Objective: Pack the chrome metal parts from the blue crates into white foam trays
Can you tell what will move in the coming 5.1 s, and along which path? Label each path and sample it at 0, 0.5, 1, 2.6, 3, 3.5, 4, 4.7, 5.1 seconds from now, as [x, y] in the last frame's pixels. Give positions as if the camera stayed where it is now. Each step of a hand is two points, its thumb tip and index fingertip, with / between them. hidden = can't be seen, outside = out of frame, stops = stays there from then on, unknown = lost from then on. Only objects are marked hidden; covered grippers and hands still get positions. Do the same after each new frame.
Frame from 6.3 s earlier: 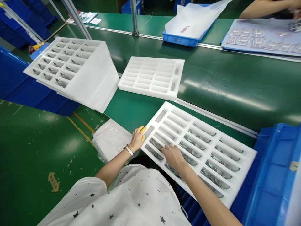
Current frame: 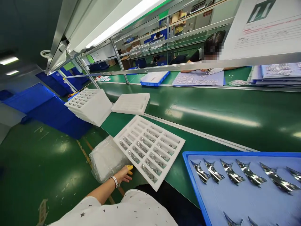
white slotted foam tray: [149, 149] [150, 142] [152, 140] stops
chrome metal part: [201, 172] [201, 172] [201, 172] [158, 152] [119, 133] [125, 133] [135, 130] [141, 131] [141, 132]
chrome metal part: [214, 172] [214, 172] [214, 172] hidden [137, 136] stops
left hand: [133, 164]/[133, 168] [136, 154]/[139, 156] [150, 175]/[149, 177] [145, 145]/[146, 145] [111, 130]/[111, 130] [117, 130]/[118, 129] [127, 125]/[128, 124] [135, 125]/[137, 125] [135, 127]/[137, 128]

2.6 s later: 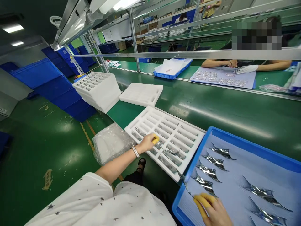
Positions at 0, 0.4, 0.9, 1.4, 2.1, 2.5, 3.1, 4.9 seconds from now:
chrome metal part: [168, 149] [123, 119] [128, 118] [138, 115] [145, 120] [146, 121] [147, 123] [148, 123]
left hand: [156, 140]/[158, 140] [120, 118]/[120, 119] [125, 120]/[126, 119] [136, 116]/[138, 116] [145, 118]/[147, 118] [145, 120]/[146, 120] [143, 124]/[145, 126] [194, 173]/[194, 177]

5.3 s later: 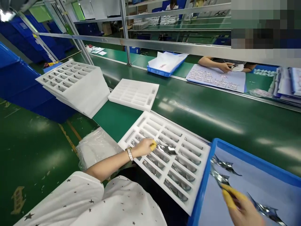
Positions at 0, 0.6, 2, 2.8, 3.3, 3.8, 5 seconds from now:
chrome metal part: [166, 149] [138, 125] [141, 130] [151, 124] [150, 129] [153, 133] [153, 133]
chrome metal part: [184, 163] [151, 135] [154, 134] [152, 124] [154, 124] [155, 126] [154, 129]
left hand: [154, 147]/[157, 149] [130, 132]/[132, 132] [132, 133]/[135, 134] [143, 124]/[145, 126] [143, 124]/[145, 125] [147, 130]/[149, 130] [145, 129]/[146, 129]

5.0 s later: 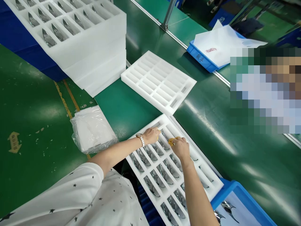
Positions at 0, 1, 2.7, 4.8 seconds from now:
chrome metal part: [224, 208] [224, 208] [224, 208] [155, 146]
left hand: [156, 135]/[157, 136] [155, 135]/[157, 135] outside [150, 159]/[149, 160]
right hand: [172, 142]/[169, 141] [172, 143]/[170, 142] outside unknown

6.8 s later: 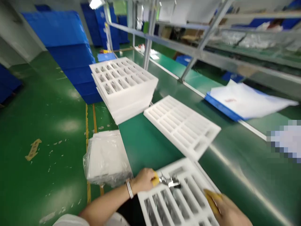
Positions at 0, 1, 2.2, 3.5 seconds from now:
chrome metal part: [169, 181] [167, 189] [179, 174] [178, 171]
chrome metal part: [198, 191] [184, 191] hidden hidden
left hand: [155, 182]/[154, 185] [155, 189]/[155, 192] [175, 183]/[171, 184] [169, 174]/[168, 175]
right hand: [208, 199]/[202, 193] [183, 203]/[180, 207] [189, 172]/[189, 175] [196, 173]/[194, 174]

